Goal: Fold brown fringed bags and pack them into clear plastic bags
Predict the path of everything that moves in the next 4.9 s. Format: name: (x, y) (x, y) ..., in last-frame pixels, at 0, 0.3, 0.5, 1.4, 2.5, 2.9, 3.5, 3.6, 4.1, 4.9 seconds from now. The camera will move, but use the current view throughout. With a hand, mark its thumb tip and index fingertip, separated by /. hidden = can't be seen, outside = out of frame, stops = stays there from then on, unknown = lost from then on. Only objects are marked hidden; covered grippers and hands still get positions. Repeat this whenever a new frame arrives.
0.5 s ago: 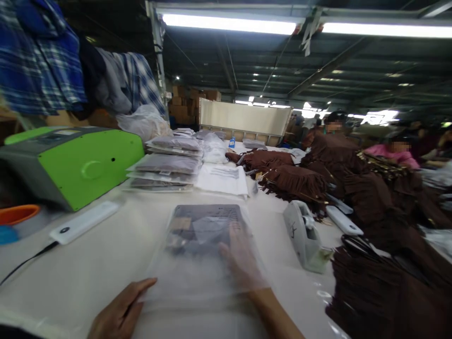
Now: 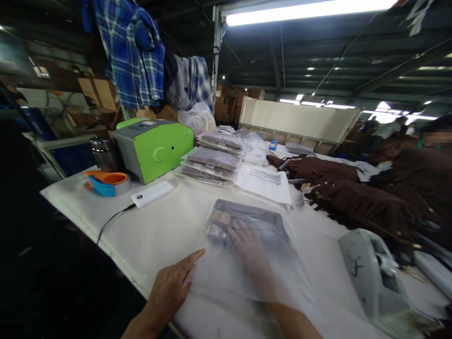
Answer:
clear plastic bag with folded brown bag inside: (251, 247) (248, 243) (246, 242) (254, 256) (252, 260) (250, 253) (251, 255) (249, 253) (251, 252) (254, 256)
left hand: (191, 269)/(204, 252) (185, 272)/(203, 252) (187, 270)/(202, 252) (187, 277)/(189, 270) (235, 338)/(252, 302) (244, 285)/(244, 280) (239, 293)/(248, 281) (246, 297)/(256, 288) (266, 312)/(275, 300) outside/(282, 318)
right hand: (234, 243)/(227, 229) (240, 243)/(230, 230) (243, 244)/(232, 231) unknown

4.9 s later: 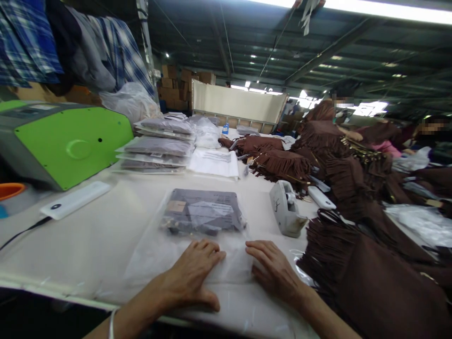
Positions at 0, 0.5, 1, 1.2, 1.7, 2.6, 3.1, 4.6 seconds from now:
left hand: (221, 312)/(226, 258) (226, 273)/(228, 263) (222, 266)/(228, 258) (185, 261)/(193, 255) (143, 243)/(147, 244) (149, 218)/(150, 226) (153, 218)/(151, 222) (210, 247)/(218, 227)
right hand: (253, 268)/(245, 252) (258, 260)/(253, 261) (249, 255)/(238, 249) (249, 254)/(243, 250) (249, 258)/(246, 245) (247, 223)/(248, 233) (243, 228)/(247, 234) (294, 203)/(296, 211)

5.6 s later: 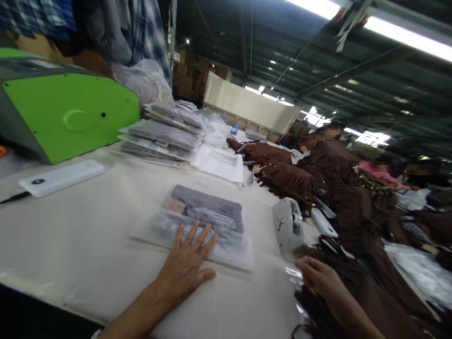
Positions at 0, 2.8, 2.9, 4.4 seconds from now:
right hand: (295, 259)/(302, 272) (278, 251)/(281, 254) (278, 251)/(281, 254) (171, 193)/(172, 179)

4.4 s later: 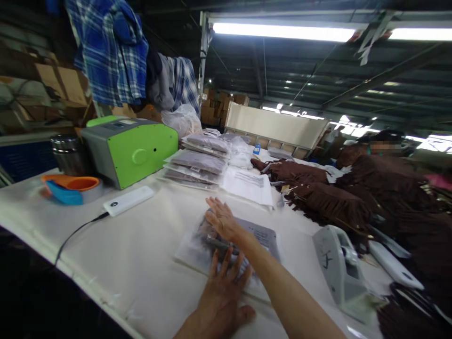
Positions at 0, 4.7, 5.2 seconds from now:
clear plastic bag with folded brown bag inside: (233, 252) (197, 155) (197, 155)
brown fringed bag: (331, 202) hidden (416, 145)

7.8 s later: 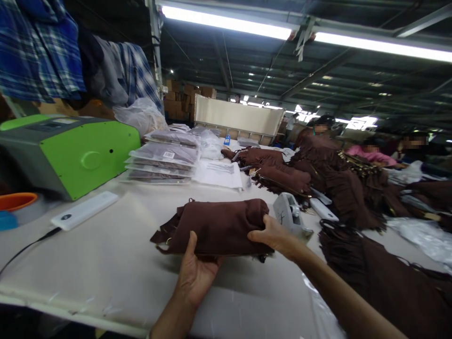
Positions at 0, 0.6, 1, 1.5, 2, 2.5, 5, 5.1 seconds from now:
brown fringed bag: (219, 227) (156, 150) (208, 250) (206, 247) (206, 236) (210, 194) hidden (216, 242)
left hand: (199, 232)/(205, 224) (169, 168)/(172, 162) (222, 255)/(224, 238) (198, 261)/(209, 243) (165, 222)/(170, 224) (172, 174)/(176, 176) unknown
right hand: (249, 235)/(250, 224) (239, 213)/(228, 214) (274, 232)/(276, 225) (234, 270)/(216, 244) (229, 236)/(224, 235) (241, 190)/(240, 192) unknown

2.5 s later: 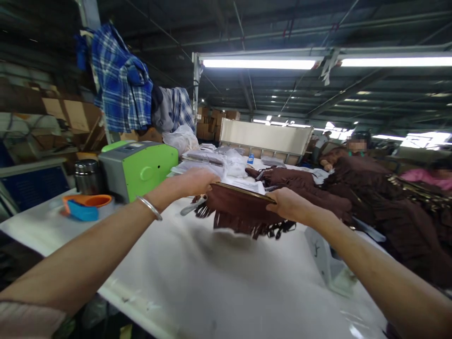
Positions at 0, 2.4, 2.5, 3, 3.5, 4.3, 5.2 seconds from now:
brown fringed bag: (240, 209) hidden (244, 260) (243, 265) (245, 262) (250, 260) (247, 265)

